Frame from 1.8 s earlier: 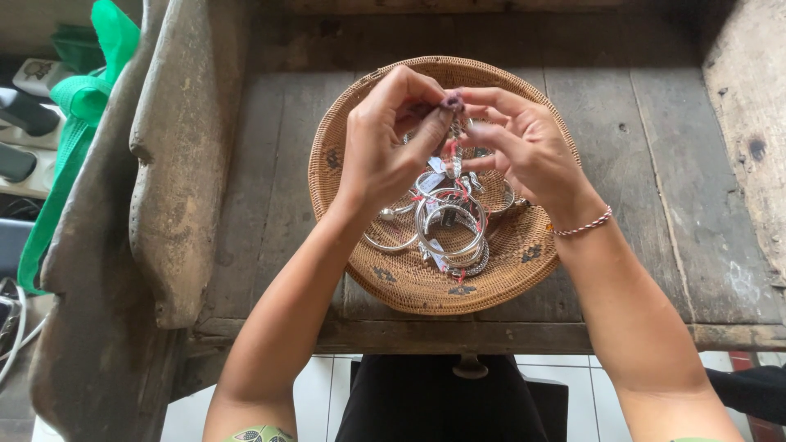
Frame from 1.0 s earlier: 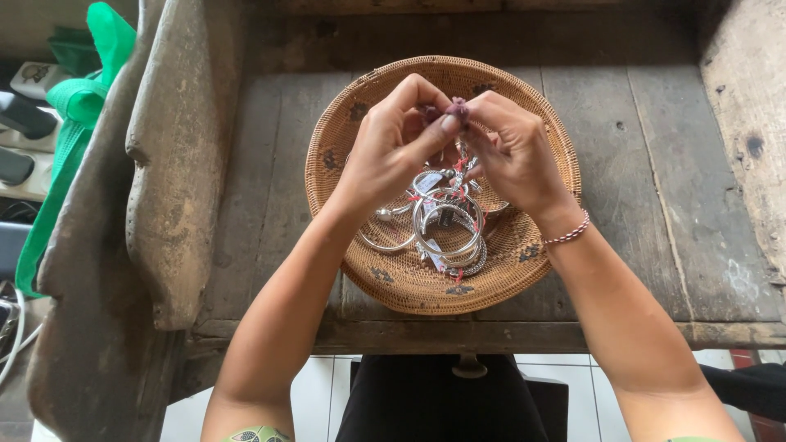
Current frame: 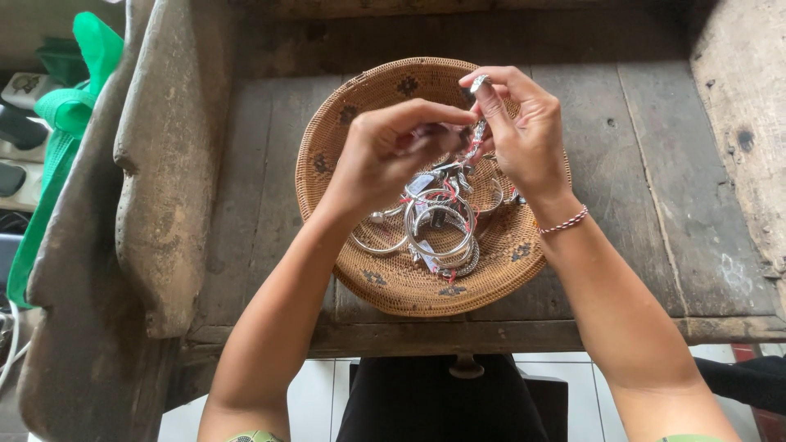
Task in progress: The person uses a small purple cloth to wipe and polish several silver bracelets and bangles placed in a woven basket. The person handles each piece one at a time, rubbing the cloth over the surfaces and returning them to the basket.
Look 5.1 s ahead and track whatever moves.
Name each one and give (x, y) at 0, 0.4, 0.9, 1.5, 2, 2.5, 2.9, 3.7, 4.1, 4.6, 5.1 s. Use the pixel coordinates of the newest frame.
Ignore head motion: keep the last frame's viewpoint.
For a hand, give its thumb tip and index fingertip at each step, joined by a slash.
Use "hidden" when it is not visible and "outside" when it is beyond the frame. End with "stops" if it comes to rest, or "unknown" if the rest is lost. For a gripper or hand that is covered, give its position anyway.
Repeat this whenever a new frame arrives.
small purple cloth: (430, 131) (419, 126) (421, 120) (402, 110) (421, 124) (420, 126) (418, 110) (414, 126) (412, 121) (403, 102) (441, 137)
twisted silver bracelet: (479, 117) (451, 111) (457, 99) (439, 118) (452, 107) (446, 103) (454, 97) (445, 106) (446, 105) (459, 92) (466, 102)
left hand: (461, 142)/(471, 121) (442, 124)/(440, 120) (446, 119)/(441, 118) (421, 97)/(418, 100) (448, 124)/(436, 121) (443, 121)/(441, 117) (427, 104)/(428, 99) (445, 123)/(437, 123) (443, 124)/(436, 113) (430, 104)/(428, 92) (466, 153)/(459, 139)
right hand: (475, 85)/(464, 83) (428, 170)/(447, 61) (433, 151)/(458, 54) (422, 169)/(436, 70) (424, 159)/(445, 69) (426, 162)/(446, 73) (434, 140)/(469, 58) (421, 154)/(442, 71) (422, 158)/(440, 69) (483, 101)/(463, 62) (456, 132)/(465, 71)

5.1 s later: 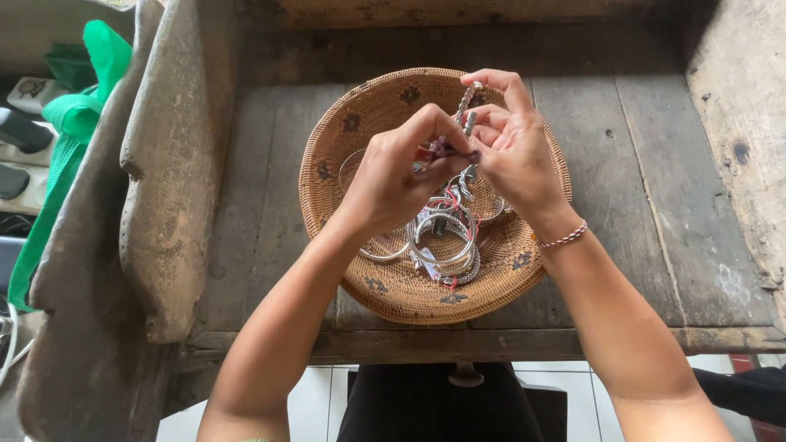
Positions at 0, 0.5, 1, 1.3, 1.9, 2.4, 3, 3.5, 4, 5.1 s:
small purple cloth: (445, 147) (446, 135) (430, 115) (416, 130) (435, 131) (420, 112) (416, 131) (423, 108) (432, 137) (432, 145)
twisted silver bracelet: (468, 113) (465, 113) (460, 126) (449, 146) (445, 143) (444, 122) (441, 137) (444, 131) (447, 149) (444, 142)
left hand: (469, 164)/(462, 150) (454, 134)/(458, 116) (438, 117)/(431, 118) (445, 129)/(440, 129) (442, 124)/(426, 130) (423, 108)/(408, 119) (438, 125)/(433, 123) (428, 117)/(426, 105) (443, 140)/(442, 136) (439, 148)/(432, 146)
right hand: (459, 142)/(468, 83) (450, 140)/(459, 78) (456, 125)/(451, 84) (455, 123)/(431, 104) (451, 128)/(447, 140) (443, 129)/(442, 104) (442, 134)/(431, 128) (454, 128)/(437, 116) (455, 156)/(445, 167) (456, 170)/(456, 152)

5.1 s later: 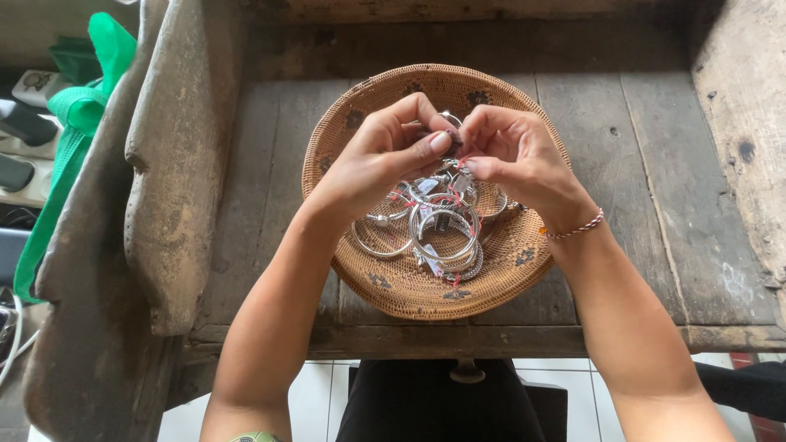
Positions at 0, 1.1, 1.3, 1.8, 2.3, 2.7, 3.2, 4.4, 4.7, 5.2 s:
small purple cloth: (440, 140) (409, 108) (408, 105) hidden hidden hidden hidden (390, 90) (444, 127) (418, 105)
twisted silver bracelet: (452, 138) (433, 116) (435, 117) (454, 95) (452, 131) (445, 142) hidden hidden hidden hidden
smooth wide silver bangle: hidden hidden hidden hidden hidden hidden (407, 100) (435, 102) (420, 115) (422, 132)
left hand: (447, 143)/(440, 141) (417, 99)/(416, 101) (422, 102)/(419, 100) (364, 122)/(382, 114) (356, 165)/(360, 148) (358, 144)/(362, 127) (359, 79)/(369, 87) (409, 93)/(394, 70) (458, 128)/(456, 122) (423, 100)/(424, 93)
right hand: (463, 165)/(463, 147) (452, 155)/(451, 152) (457, 146)/(446, 151) (466, 115)/(458, 142) (452, 129)/(462, 156) (445, 154)/(462, 170) (436, 155)/(437, 141) (447, 138)/(439, 126) (449, 141)/(442, 136) (441, 167)/(432, 151)

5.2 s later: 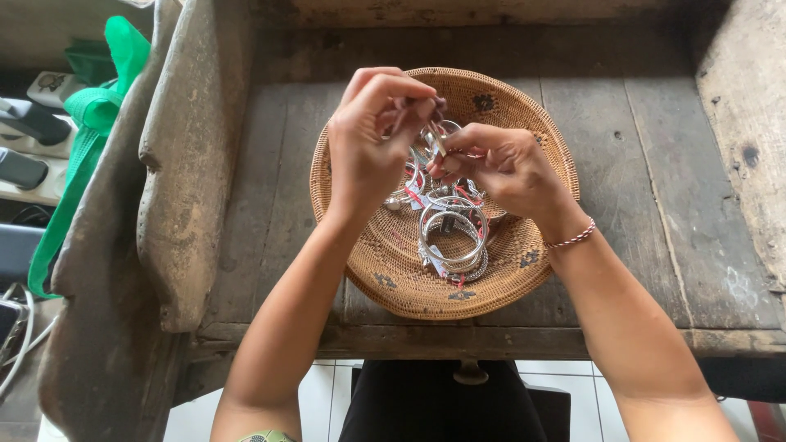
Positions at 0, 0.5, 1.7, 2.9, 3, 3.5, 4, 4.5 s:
small purple cloth: (424, 108) (408, 84) (402, 107) (429, 136) (415, 120) (437, 111) (432, 148) (413, 105)
smooth wide silver bangle: (427, 135) (426, 128) (426, 125) (436, 117) (439, 118) (442, 136) (436, 131) (439, 128)
left hand: (429, 103)/(430, 97) (402, 91)/(411, 79) (422, 125)/(414, 122) (437, 140)/(429, 141) (425, 128)/(418, 123) (430, 113)/(434, 111) (446, 152)/(433, 159) (420, 112)/(414, 107)
right hand: (445, 169)/(437, 154) (448, 157)/(434, 152) (454, 159)/(441, 166) (459, 153)/(447, 165) (462, 148)/(453, 156) (448, 159)/(438, 170) (454, 169)/(450, 177) (468, 148)/(459, 156)

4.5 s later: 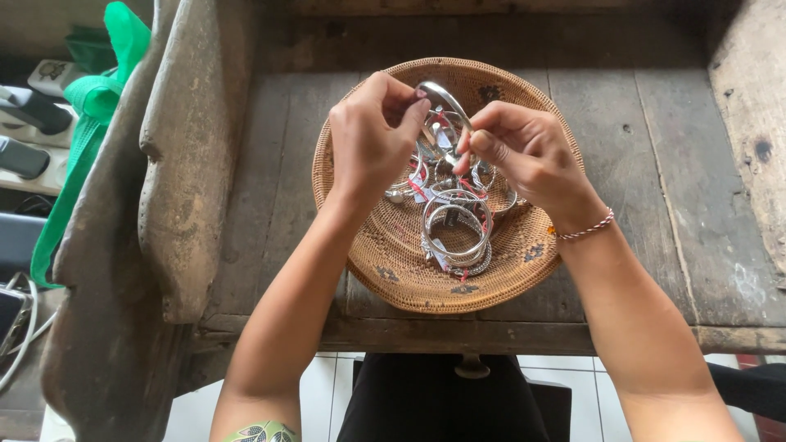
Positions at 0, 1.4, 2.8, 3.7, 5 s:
small purple cloth: (415, 97) (442, 146) (456, 113) (472, 125) (474, 127)
smooth wide silver bangle: (441, 120) (471, 78) (484, 105) (490, 111) (490, 117)
left hand: (422, 104)/(416, 99) (452, 134)/(451, 144) (463, 124)/(456, 118) (474, 142)/(470, 148) (472, 143)/(471, 152)
right hand: (471, 141)/(462, 149) (484, 116)/(484, 105) (485, 100)/(483, 104) (485, 97)/(484, 109) (493, 109)/(489, 120)

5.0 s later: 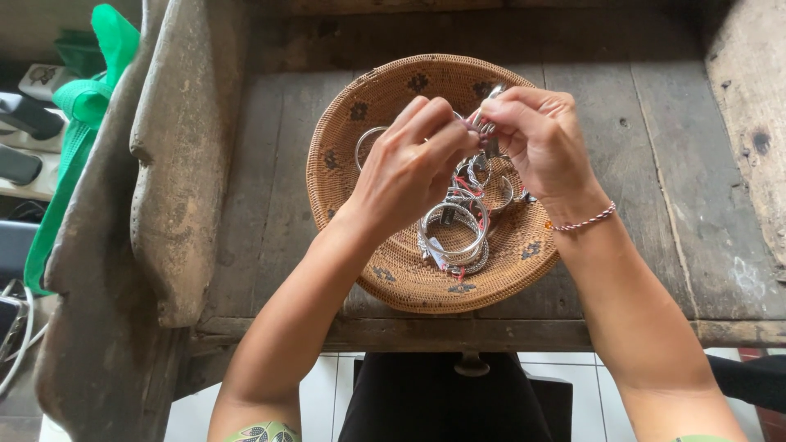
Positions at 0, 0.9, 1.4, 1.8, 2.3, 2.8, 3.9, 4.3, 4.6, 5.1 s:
small purple cloth: (469, 124) (471, 123) (422, 96) (452, 115) (420, 93) (443, 112) (422, 118) (419, 122) (423, 95) (402, 105)
smooth wide silver bangle: (486, 113) (443, 107) (425, 130) (427, 114) (436, 115) (460, 83) (433, 116) (435, 111) (433, 123) (426, 121)
left hand: (468, 140)/(466, 149) (459, 122)/(459, 120) (416, 85)/(420, 97) (443, 113)/(449, 111) (405, 84)/(420, 98) (438, 122)/(446, 115) (427, 118)/(419, 131) (429, 126)/(419, 131) (421, 101)/(419, 98) (418, 116)/(401, 122)
right hand: (489, 105)/(486, 116) (446, 143)/(445, 139) (438, 167)/(429, 172) (443, 155)/(436, 157) (458, 159)/(453, 167) (487, 137)/(469, 142) (459, 156)/(450, 153) (463, 141)/(448, 149) (445, 143)/(430, 144) (448, 150)/(441, 152)

